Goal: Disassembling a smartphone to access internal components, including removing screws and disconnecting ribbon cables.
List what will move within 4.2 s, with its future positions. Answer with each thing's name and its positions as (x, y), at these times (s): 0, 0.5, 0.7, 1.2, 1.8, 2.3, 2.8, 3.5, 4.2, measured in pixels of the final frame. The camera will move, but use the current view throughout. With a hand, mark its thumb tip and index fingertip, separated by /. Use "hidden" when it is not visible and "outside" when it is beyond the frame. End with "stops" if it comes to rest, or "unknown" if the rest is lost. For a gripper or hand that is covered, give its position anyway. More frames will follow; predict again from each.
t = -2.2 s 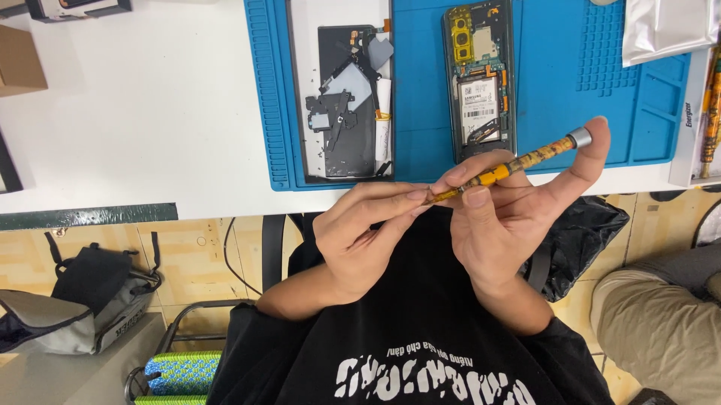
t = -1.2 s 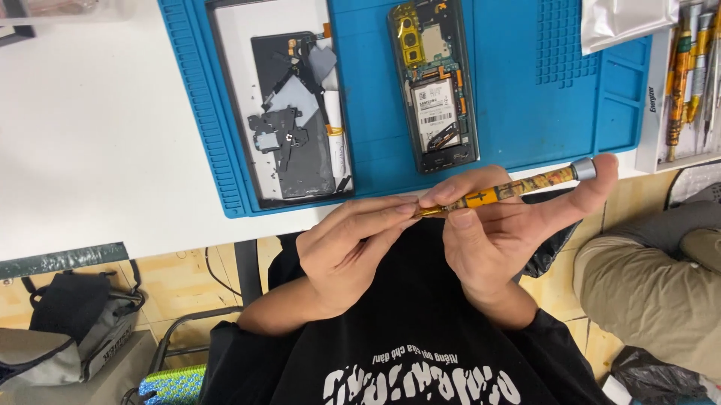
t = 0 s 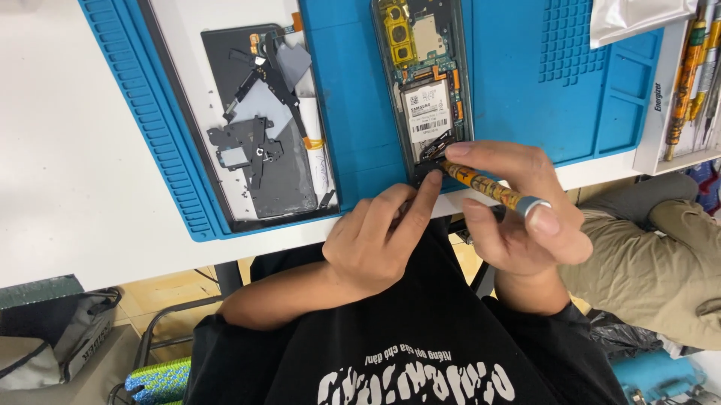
orange patterned precision screwdriver: (491, 189) (481, 190) (478, 187) (469, 194) (313, 196) (273, 200) (547, 230) (590, 243) (610, 179)
left hand: (408, 181)/(435, 173) (418, 183)/(433, 177) (417, 195)/(425, 178) (419, 200)/(423, 181) (396, 287)/(406, 287) (371, 349)/(353, 321) (443, 283)/(426, 271) (477, 260)/(478, 258) (448, 192)/(461, 192)
right hand: (468, 186)/(544, 210) (453, 198)/(536, 208) (456, 197)/(539, 218) (442, 196)/(497, 221) (298, 219)/(302, 200) (251, 223)/(243, 228) (489, 238)/(667, 211) (513, 231)/outside (546, 161)/outside

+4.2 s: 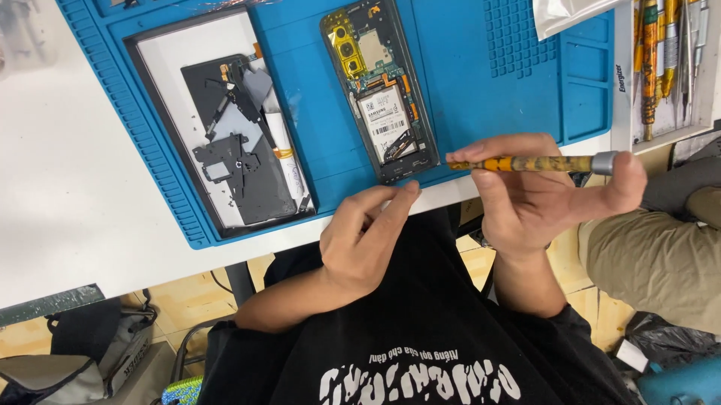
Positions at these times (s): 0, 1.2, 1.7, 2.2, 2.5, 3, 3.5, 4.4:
orange patterned precision screwdriver: (532, 164) (477, 167) (463, 167) (456, 167) (452, 163) (455, 176) (439, 174) (488, 158)
tiny screw: hidden hidden (218, 192) (204, 185) (232, 214) (344, 212) (393, 217) hidden
left hand: (406, 192)/(413, 190) (266, 245)/(250, 240) (212, 198)/(206, 194) (201, 190)/(194, 192) (224, 202)/(208, 222) (343, 217)/(325, 223) (392, 219)/(376, 227) (433, 230)/(422, 237)
right hand: (488, 154)/(625, 159) (449, 173)/(490, 157) (451, 175)/(493, 178) (439, 161)/(477, 170) (435, 157)/(471, 163) (430, 171)/(472, 186) (424, 173)/(443, 172) (454, 177)/(532, 126)

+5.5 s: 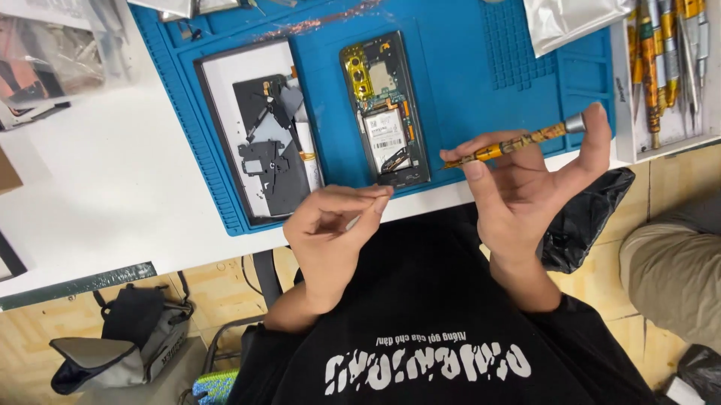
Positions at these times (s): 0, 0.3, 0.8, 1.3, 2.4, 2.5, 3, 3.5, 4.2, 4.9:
orange patterned precision screwdriver: (514, 144) (511, 151) (496, 188) (497, 195) (498, 198) (501, 200) (434, 177) (410, 189) (381, 209) (383, 206)
tiny screw: (390, 195) (380, 197) (399, 227) (409, 227) hidden hidden hidden hidden hidden hidden
left hand: (384, 203)/(370, 203) (374, 200)/(350, 190) (395, 228)/(389, 220) (409, 236)/(392, 224) (410, 231)/(391, 218) (410, 231)/(392, 217) (372, 230)/(359, 229) (366, 206)/(378, 198) (362, 208)/(370, 194) (373, 201)/(377, 194)
right hand: (472, 152)/(591, 112) (458, 160)/(581, 124) (457, 203)/(588, 154) (454, 211)/(584, 165) (452, 212)/(591, 180) (452, 211)/(593, 185) (419, 180)/(470, 167) (391, 192)/(427, 187) (379, 201)/(387, 217) (369, 205)/(387, 223)

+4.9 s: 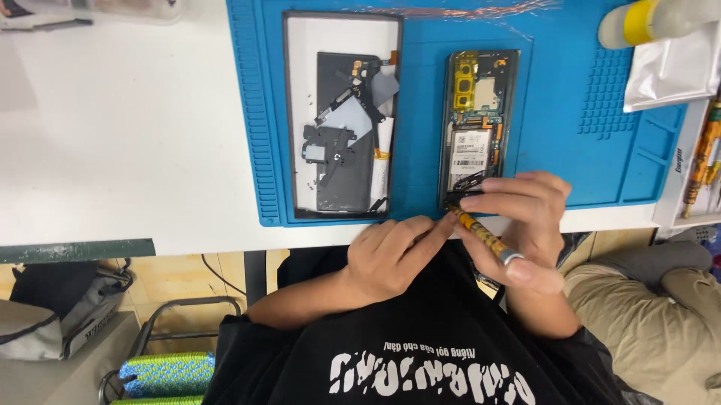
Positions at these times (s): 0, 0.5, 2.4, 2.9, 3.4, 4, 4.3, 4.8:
orange patterned precision screwdriver: (484, 236) (469, 235) hidden hidden hidden hidden hidden hidden
opened smartphone: (478, 126) (478, 126) (478, 126) (491, 133) (493, 129) stops
black plastic board cover with silver patch: (326, 145) (326, 145) (326, 145) (326, 145) (326, 145) (326, 145) (326, 145) (368, 196)
narrow black plastic strip: (330, 166) (330, 166) (330, 166) (332, 165) (334, 163) (361, 147) (348, 133) (335, 123)
left hand: (448, 222)/(457, 216) (439, 223)/(459, 223) (282, 257)/(256, 265) (360, 181)/(332, 127) (352, 175)/(344, 164) (342, 164)/(348, 157) (332, 153)/(337, 146) (305, 190)/(309, 183)
right hand: (454, 228)/(501, 259) (451, 223)/(457, 224) (559, 231)/(556, 211) (442, 180)/(533, 135) (457, 184)/(553, 134) (575, 181)/(576, 172) (413, 216)/(424, 183) (383, 198)/(397, 200)

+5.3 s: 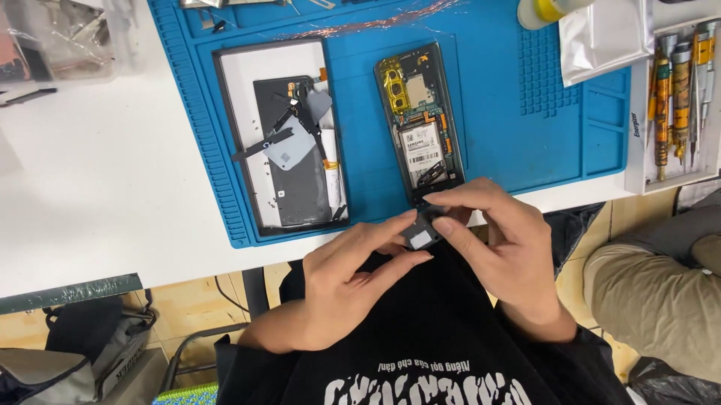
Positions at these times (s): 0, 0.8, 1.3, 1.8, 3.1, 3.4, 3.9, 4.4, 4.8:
opened smartphone: (419, 123) (419, 123) (419, 123) (419, 123) (408, 121) (423, 141) (430, 207) (417, 195) (413, 195)
black plastic board cover with silver patch: (424, 227) (523, 123) (519, 116) stops
left hand: (427, 265)/(410, 219) (401, 216)/(406, 199) (419, 204)/(414, 160) (418, 195)/(396, 131) (323, 106)/(331, 74) (268, 104)/(255, 59) (347, 206)/(357, 138) (351, 213)/(360, 127) (354, 206)/(357, 126)
right hand: (440, 216)/(439, 197) (522, 134)/(541, 116) (457, 143)/(445, 118) (446, 142)/(433, 120) (381, 162)/(431, 106) (421, 170)/(456, 108) (498, 215)/(412, 174) (471, 214)/(408, 172) (463, 216)/(406, 175)

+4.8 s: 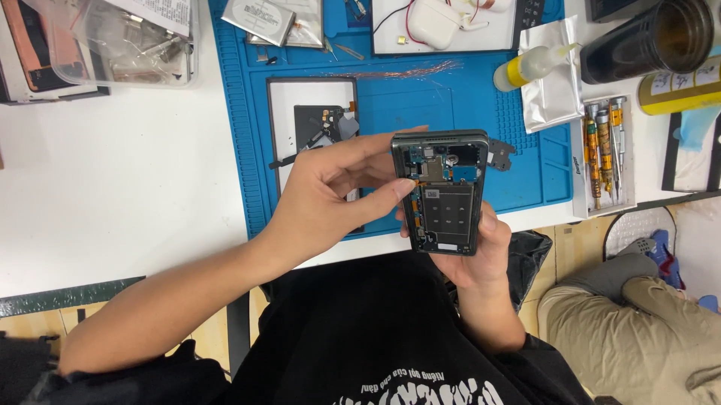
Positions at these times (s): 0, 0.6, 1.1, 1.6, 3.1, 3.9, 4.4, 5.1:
opened smartphone: (442, 191) (436, 189) (435, 185) (433, 183) (433, 184) (433, 183) (431, 184) (435, 173)
left hand: (407, 189)/(415, 127) (398, 184)/(399, 127) (396, 179)/(399, 129) (395, 170)/(406, 130) (396, 173)/(407, 128) (395, 173)/(405, 128) (395, 173)/(404, 126) (384, 148)/(396, 114)
right hand: (477, 212)/(425, 184) (472, 213)/(428, 191) (469, 207)/(418, 186) (466, 208)/(418, 179) (466, 208)/(420, 178) (466, 207)/(418, 176) (465, 205)/(419, 177) (467, 191)/(421, 169)

